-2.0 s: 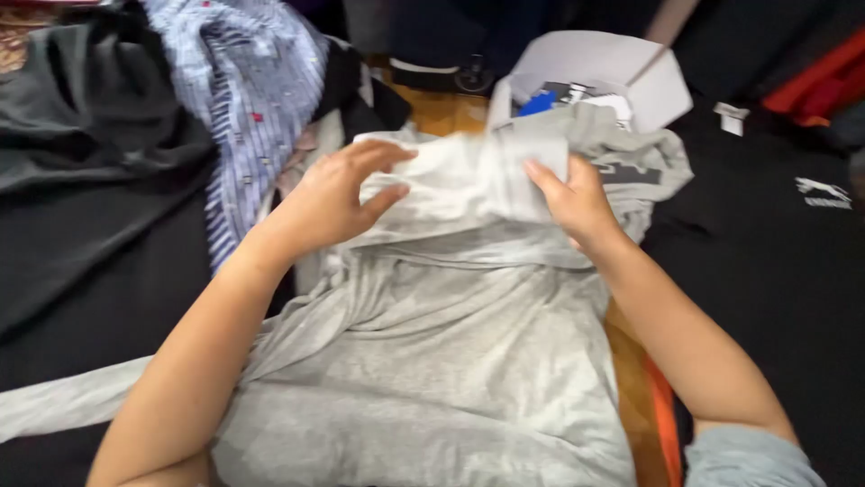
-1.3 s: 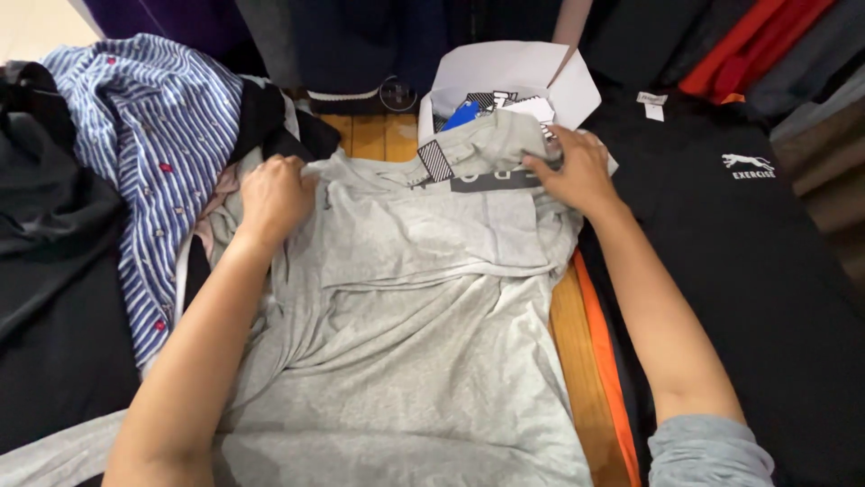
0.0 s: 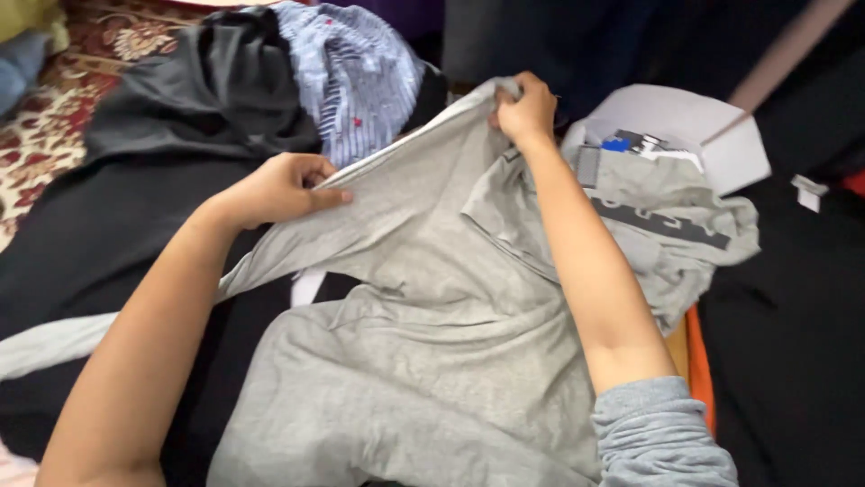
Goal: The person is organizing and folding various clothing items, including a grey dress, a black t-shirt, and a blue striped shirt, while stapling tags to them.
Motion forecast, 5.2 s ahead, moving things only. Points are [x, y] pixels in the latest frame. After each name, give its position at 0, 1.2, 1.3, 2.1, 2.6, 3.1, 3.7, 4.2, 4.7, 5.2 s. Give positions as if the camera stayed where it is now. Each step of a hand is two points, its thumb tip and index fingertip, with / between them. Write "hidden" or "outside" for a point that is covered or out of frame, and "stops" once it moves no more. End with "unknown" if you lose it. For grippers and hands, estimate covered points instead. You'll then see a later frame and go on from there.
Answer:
grey long-sleeved dress: [459, 338] [469, 306] [460, 304] [430, 316] [422, 339] [491, 334] [513, 338] [496, 335] [506, 336] [503, 332]
left hand: [351, 198]/[334, 200] outside outside outside [94, 145]/[43, 63] [366, 134]/[380, 85] [456, 237]/[481, 201] [451, 192]/[444, 149] [475, 178]/[436, 156] [474, 174]/[457, 150]
right hand: [499, 88]/[503, 92] [405, 75]/[414, 76] [405, 79]/[403, 74] [208, 111]/[217, 103] [188, 150]/[143, 104] [848, 67]/[851, 53] outside [507, 224]/[511, 211] [722, 241]/[775, 251] [634, 238]/[673, 246]

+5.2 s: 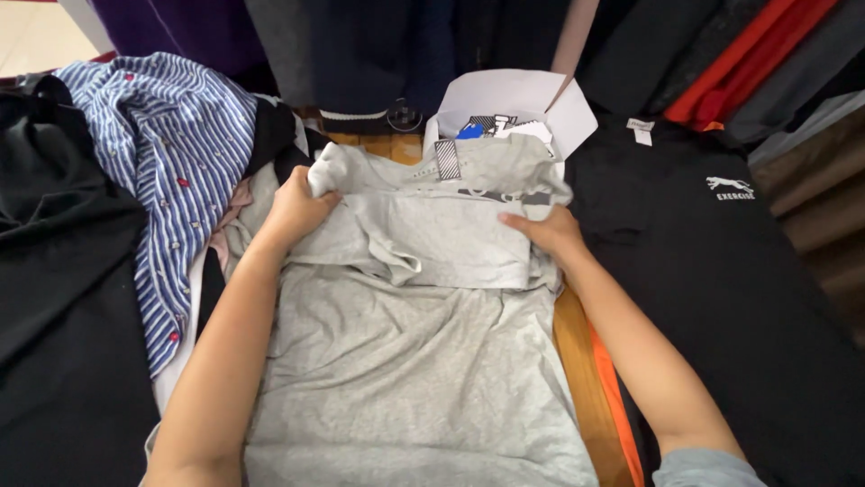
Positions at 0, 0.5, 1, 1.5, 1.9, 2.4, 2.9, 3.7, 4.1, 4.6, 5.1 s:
grey long-sleeved dress: [412, 345] [417, 367] [413, 366] [415, 395] [470, 365] [663, 341] [603, 303] [609, 315] [658, 300] [625, 279] [661, 275]
left hand: [339, 198]/[316, 179] [361, 246]/[325, 230] [332, 217]/[323, 191] [363, 289]/[333, 278] [438, 200]/[422, 168] [682, 134]/[654, 72] [565, 165]/[563, 113] [562, 246]/[538, 238] [574, 208]/[537, 216] [568, 200]/[546, 199] [580, 290]/[558, 290]
right hand: [502, 218]/[541, 215] [527, 262]/[539, 254] [531, 248]/[539, 235] [503, 289]/[514, 271] [645, 218]/[661, 197] outside [719, 175]/[744, 172] [742, 286]/[743, 283] outside [743, 203]/[745, 192] [813, 322]/[817, 327]

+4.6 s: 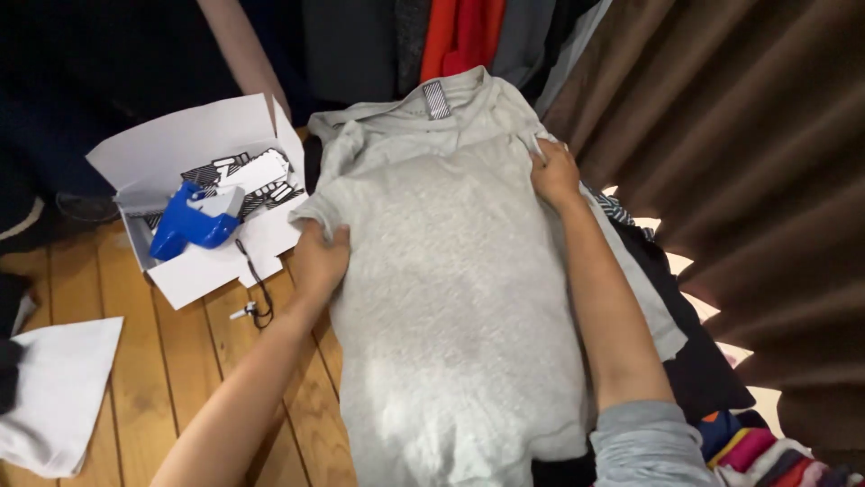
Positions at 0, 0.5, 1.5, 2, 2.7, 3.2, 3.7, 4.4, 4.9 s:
grey long-sleeved dress: [453, 271] [461, 271] [515, 277] [518, 270] [477, 274] [464, 263] [483, 264] [487, 274] [482, 280]
left hand: [348, 221]/[331, 226] [359, 341]/[349, 341] [482, 410]/[539, 418] [542, 410]/[544, 401] [352, 135]/[343, 94] [307, 91]/[302, 85] [428, 349]/[429, 305] [456, 351]/[463, 347] [444, 362]/[443, 359]
right hand: [531, 153]/[530, 141] [607, 264]/[616, 263] [705, 283]/[714, 276] [694, 273]/[686, 265] [484, 127]/[492, 97] [446, 121]/[448, 109] [508, 271]/[507, 243] [541, 316]/[542, 307] [557, 311]/[552, 313]

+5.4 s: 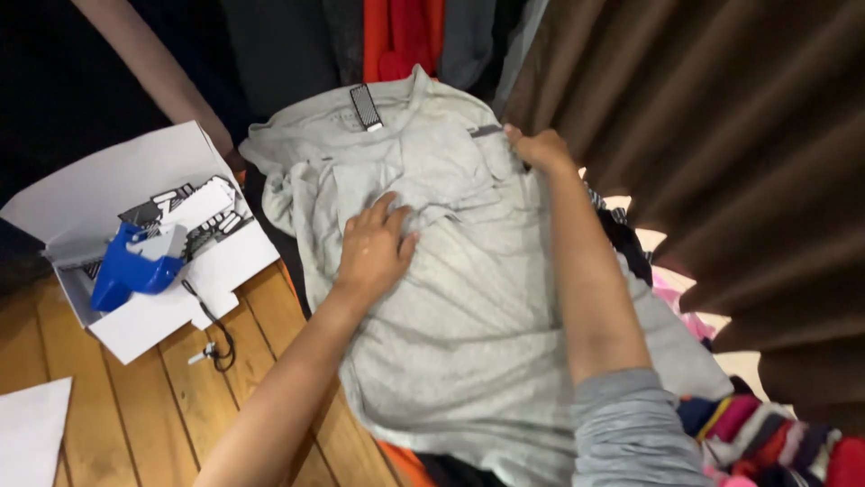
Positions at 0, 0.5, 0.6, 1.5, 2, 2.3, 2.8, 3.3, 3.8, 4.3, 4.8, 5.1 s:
grey long-sleeved dress: [453, 271] [449, 273] [459, 271] [449, 256] [442, 257] [445, 261] [445, 261] [461, 287] [461, 310] [452, 299] [423, 283] [423, 283]
left hand: [414, 237]/[408, 211] [414, 118]/[405, 92] [428, 114]/[408, 73] [408, 112]/[400, 81] [312, 133]/[286, 135] [359, 153]/[337, 132] [478, 453]/[496, 383] [505, 436]/[511, 429] [516, 466]/[512, 463] [444, 380]/[446, 338] [335, 380]/[324, 331] [79, 446]/[42, 395]
right hand: [507, 128]/[534, 144] [491, 107]/[495, 105] [485, 116]/[489, 121] [478, 113]/[475, 104] [411, 139]/[412, 117] [424, 135]/[427, 121] [529, 271]/[532, 243] [534, 474]/[549, 453] outside outside [389, 368]/[382, 332] [149, 418]/[124, 392]

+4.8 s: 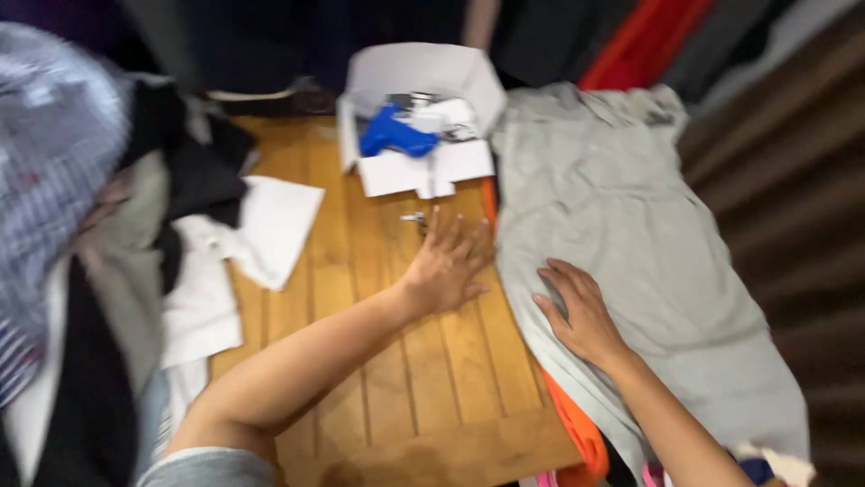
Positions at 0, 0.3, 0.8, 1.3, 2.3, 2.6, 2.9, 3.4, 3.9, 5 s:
black satin t-shirt: hidden outside outside outside [275, 327] [317, 320] [319, 319] [360, 299] [363, 298] [371, 283]
left hand: [487, 291]/[491, 252] [312, 244]/[309, 197] outside outside [294, 287]/[282, 274] [340, 253]/[329, 243] [288, 280]/[280, 251] [269, 279]/[282, 244] [358, 334]/[345, 332] [337, 309]/[369, 273]
right hand: [537, 301]/[542, 271] [374, 246]/[370, 219] outside outside [468, 233]/[462, 215] [485, 212]/[486, 187] [388, 361]/[371, 315] [498, 248]/[493, 241] [412, 343]/[409, 326] [332, 287]/[319, 275]

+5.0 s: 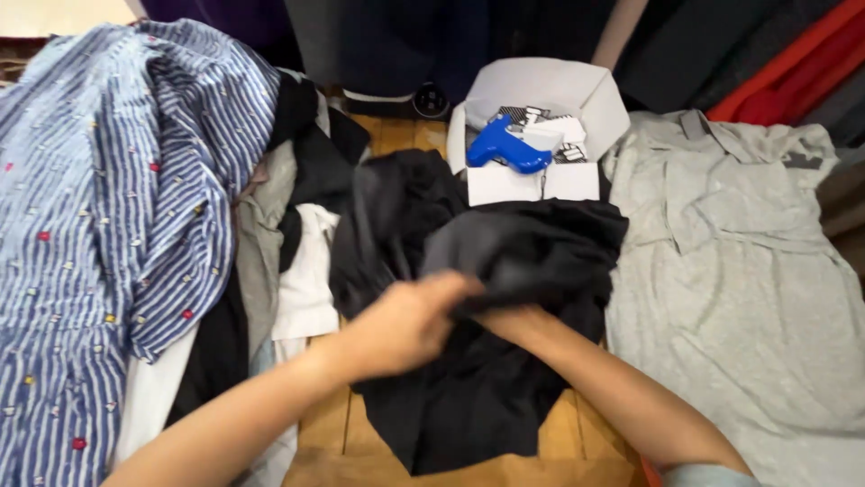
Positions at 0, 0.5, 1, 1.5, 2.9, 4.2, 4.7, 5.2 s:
black satin t-shirt: [473, 298] [474, 329] [456, 326] [503, 300] [471, 281] [463, 299] [467, 310] [451, 314]
left hand: [444, 320]/[481, 290] [429, 255]/[431, 233] [448, 295]/[453, 250] [430, 264]/[428, 230] [278, 124]/[287, 118] [358, 174]/[373, 178] [442, 265]/[431, 203] [383, 228]/[395, 231]
right hand: [436, 295]/[424, 280] [474, 309]/[480, 309] [520, 241]/[510, 249] [634, 198]/[634, 216] [548, 301]/[545, 253] [518, 275]/[515, 279] [516, 278]/[513, 270] [500, 295]/[490, 255]

